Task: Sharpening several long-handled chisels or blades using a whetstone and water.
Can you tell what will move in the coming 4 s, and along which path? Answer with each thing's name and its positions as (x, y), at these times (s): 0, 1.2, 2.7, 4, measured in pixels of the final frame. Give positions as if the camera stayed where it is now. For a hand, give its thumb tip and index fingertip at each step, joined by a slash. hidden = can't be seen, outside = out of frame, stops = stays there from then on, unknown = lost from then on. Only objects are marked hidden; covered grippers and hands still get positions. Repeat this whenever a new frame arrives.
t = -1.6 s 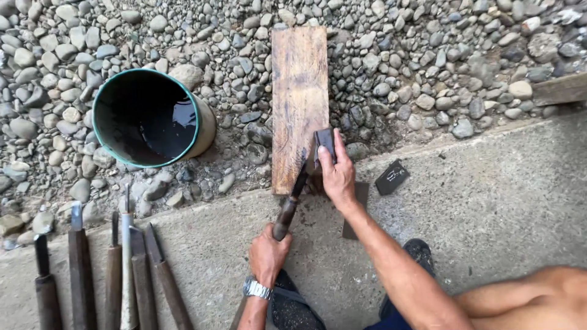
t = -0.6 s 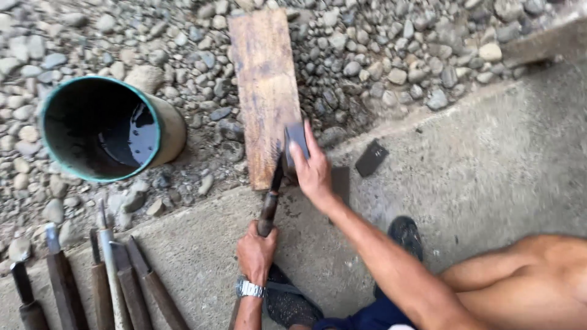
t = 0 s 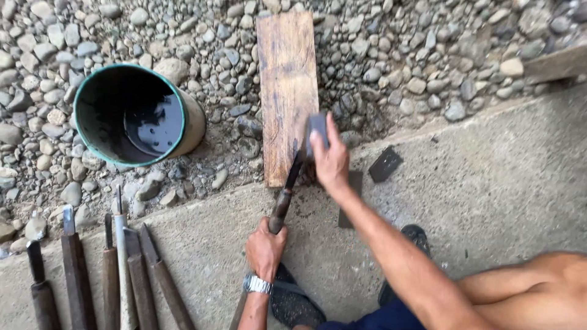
thick dark gray whetstone: (316, 132) (319, 134) (312, 156) (314, 145)
right hand: (314, 138)/(329, 120) (317, 140)/(329, 122) (314, 157)/(329, 139) (311, 147)/(326, 127)

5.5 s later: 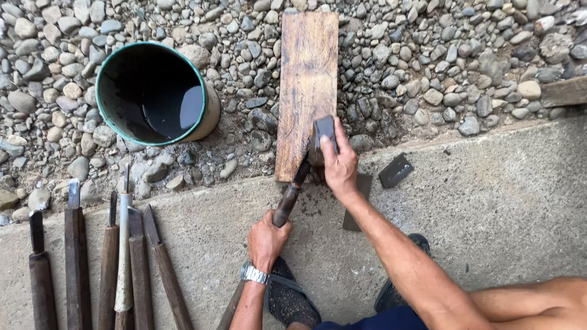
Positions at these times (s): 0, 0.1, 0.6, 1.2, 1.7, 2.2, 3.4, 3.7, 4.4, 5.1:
long dark-handled chisel: (271, 234) (272, 234) (271, 233) (271, 232) (270, 229) (272, 229) (272, 227) (274, 226) (277, 205) (277, 202)
thick dark gray whetstone: (323, 137) (319, 144) (325, 135) (325, 133) (316, 146) (325, 131) (326, 130) (333, 130) stops
left hand: (287, 224)/(279, 221) (286, 222)/(279, 220) (286, 223)/(280, 221) (285, 221)/(280, 221) (284, 219)/(279, 221) (285, 219)/(279, 219) (286, 216)/(276, 217) (287, 217)/(276, 218) (285, 208)/(276, 203) (285, 204)/(276, 201)
right hand: (324, 142)/(334, 121) (322, 150)/(334, 128) (325, 140)/(335, 119) (325, 137)/(336, 115) (322, 147)/(334, 124) (326, 138)/(339, 116) (328, 136)/(343, 118) (330, 137)/(346, 119) (336, 132)/(353, 113) (336, 135)/(350, 120)

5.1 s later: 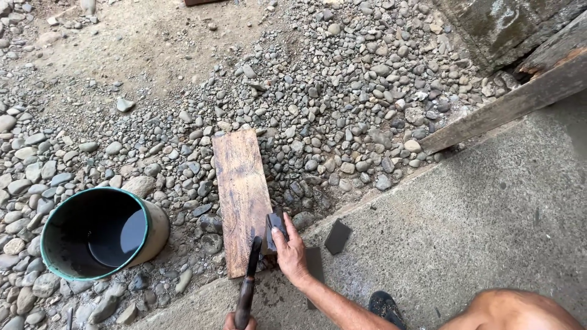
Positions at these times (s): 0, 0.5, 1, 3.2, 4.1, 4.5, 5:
long dark-handled chisel: (243, 314) hidden hidden hidden outside outside outside
thick dark gray whetstone: (275, 229) (276, 231) (276, 249) (262, 247) (269, 230) (267, 239) (272, 236)
right hand: (275, 231)/(285, 214) (276, 230)/(286, 213) (277, 246)/(287, 231) (265, 245)/(275, 224) (271, 232)/(281, 212) (269, 240)/(278, 220) (271, 240)/(282, 222)

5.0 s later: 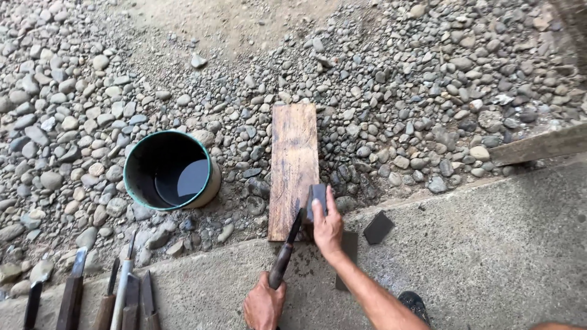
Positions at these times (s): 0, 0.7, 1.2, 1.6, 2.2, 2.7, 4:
thick dark gray whetstone: (317, 201) (329, 194) (310, 208) (309, 201) (311, 196) (310, 191) (318, 190)
right hand: (316, 204)/(329, 190) (330, 195)/(342, 181) (315, 205)/(324, 186) (313, 205)/(321, 186) (315, 198)/(325, 180) (313, 198)/(321, 180) (319, 194)/(329, 179)

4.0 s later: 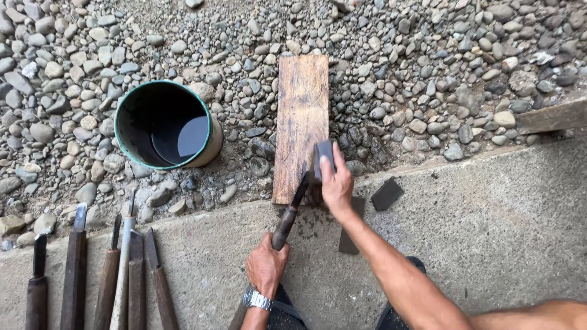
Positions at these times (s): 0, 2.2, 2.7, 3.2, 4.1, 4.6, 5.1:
thick dark gray whetstone: (323, 159) (329, 156) (321, 169) (322, 171) (333, 172) (324, 179) (338, 162)
right hand: (324, 164)/(335, 148) (326, 161)/(341, 146) (322, 171)/(335, 154) (320, 175)/(334, 160) (333, 173)/(348, 157) (329, 177)/(342, 160) (335, 167)/(347, 152)

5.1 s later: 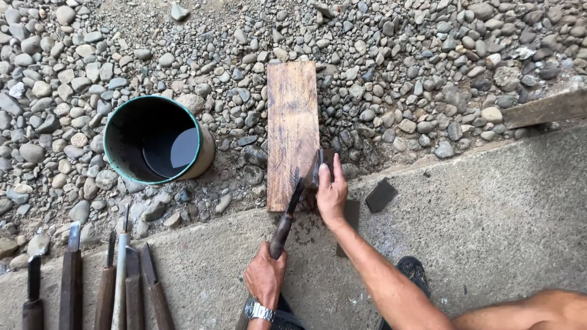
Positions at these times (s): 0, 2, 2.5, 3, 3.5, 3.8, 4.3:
long dark-handled chisel: (270, 263) hidden (270, 237) (286, 158) (271, 39) (265, 15) (440, 147)
thick dark gray whetstone: (324, 168) (303, 163) (297, 174) (287, 180) stops
right hand: (321, 173)/(333, 158) (291, 186)/(295, 167) (299, 158)/(301, 141) (231, 142)/(223, 117) (188, 151)/(195, 147) (200, 153)/(206, 151) (305, 170)/(300, 159)

